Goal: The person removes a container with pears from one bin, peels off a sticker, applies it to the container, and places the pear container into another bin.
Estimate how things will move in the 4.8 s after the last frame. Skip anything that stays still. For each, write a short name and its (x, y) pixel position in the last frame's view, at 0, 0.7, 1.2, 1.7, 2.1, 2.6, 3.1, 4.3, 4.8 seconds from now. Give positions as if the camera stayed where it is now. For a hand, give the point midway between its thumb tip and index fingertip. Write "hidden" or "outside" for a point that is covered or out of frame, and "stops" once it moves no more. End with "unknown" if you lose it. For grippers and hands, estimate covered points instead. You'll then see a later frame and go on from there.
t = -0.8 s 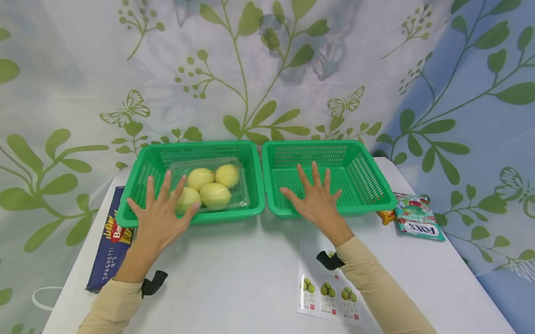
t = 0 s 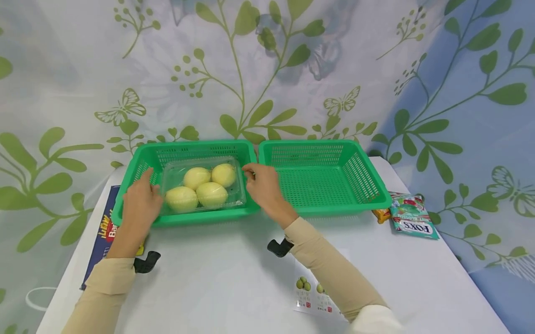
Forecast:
left hand: (155, 175) (165, 183) (165, 182) (166, 181) (167, 179) (165, 180) (162, 177) (151, 182) (151, 180)
right hand: (247, 171) (235, 172) (236, 173) (235, 172) (235, 171) (236, 171) (235, 170) (239, 170) (245, 168)

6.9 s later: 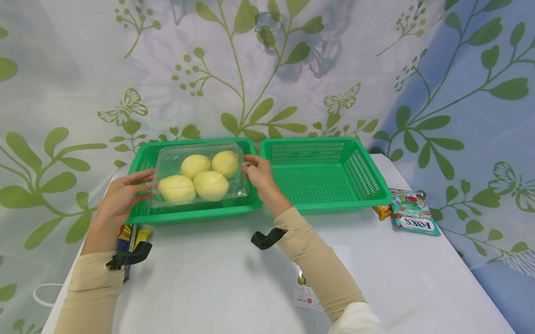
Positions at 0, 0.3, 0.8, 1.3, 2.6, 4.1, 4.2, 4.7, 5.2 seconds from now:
clear plastic container of pears: (200, 174) (199, 174) (199, 174) (200, 173) (200, 176) (204, 186) (203, 186) (201, 191) (206, 194)
left hand: (156, 176) (155, 176) (154, 176) (155, 175) (152, 176) (151, 186) (150, 188) (146, 192) (150, 196)
right hand: (247, 162) (249, 161) (249, 160) (250, 160) (252, 159) (259, 168) (258, 168) (259, 172) (263, 176)

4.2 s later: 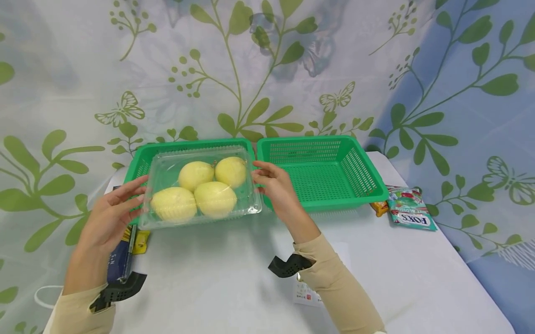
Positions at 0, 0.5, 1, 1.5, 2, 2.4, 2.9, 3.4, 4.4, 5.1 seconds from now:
clear plastic container of pears: (201, 186) (199, 190) (203, 193) (205, 197) (210, 210) (219, 223) (225, 240) (233, 258) (238, 264) (239, 249)
left hand: (148, 188) (144, 192) (148, 196) (149, 199) (153, 210) (159, 221) (165, 235) (176, 253) (189, 266) (194, 252)
right hand: (255, 167) (255, 171) (260, 174) (262, 178) (270, 187) (278, 196) (285, 212) (288, 230) (290, 259) (288, 241)

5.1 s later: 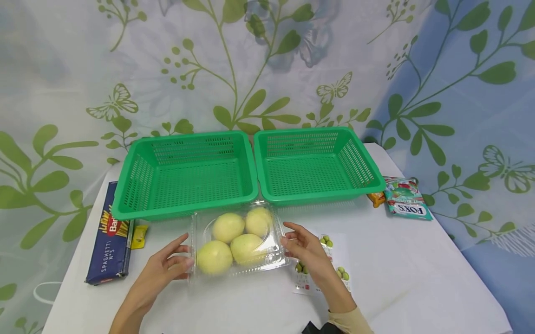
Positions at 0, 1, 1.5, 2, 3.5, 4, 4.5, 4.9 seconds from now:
white pear label sticker: (326, 246) (326, 246) (326, 246) (325, 248) (323, 249) (320, 245) (300, 234) (267, 229)
right hand: (286, 233) (327, 226) (331, 234) (329, 237) (326, 245) (324, 239) (306, 228) (272, 222)

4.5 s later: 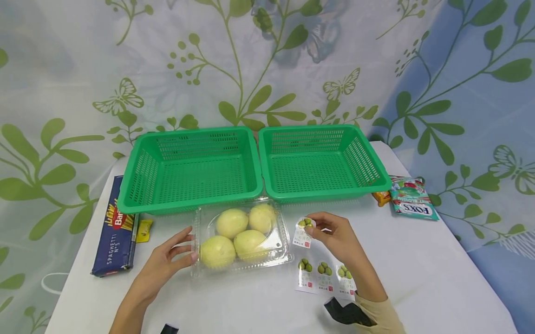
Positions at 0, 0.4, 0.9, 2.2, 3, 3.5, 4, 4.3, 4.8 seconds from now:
white pear label sticker: (304, 232) (271, 226) (247, 224) (243, 229) stops
left hand: (198, 240) (200, 239) (206, 235) (252, 256) (253, 255) (253, 256) (248, 246) (243, 230) (243, 227)
right hand: (309, 226) (275, 219) (249, 217) (245, 222) (245, 222) (246, 218) (246, 222) (247, 229) (246, 229)

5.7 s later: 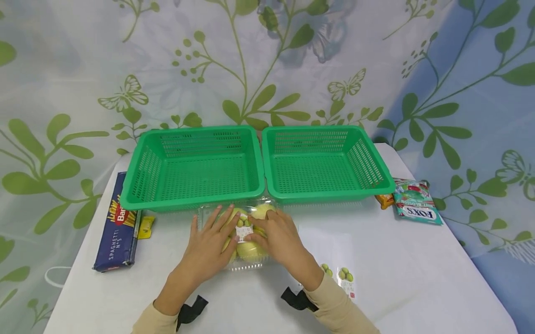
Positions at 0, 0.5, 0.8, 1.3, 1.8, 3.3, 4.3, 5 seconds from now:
clear plastic container of pears: (241, 235) (241, 235) (241, 235) (241, 235) (241, 235) (241, 248) stops
white pear label sticker: (244, 229) (244, 229) (244, 229) (244, 229) (244, 228) (244, 238) stops
right hand: (250, 230) (251, 232) (253, 233) (253, 234) (262, 224) (290, 230) stops

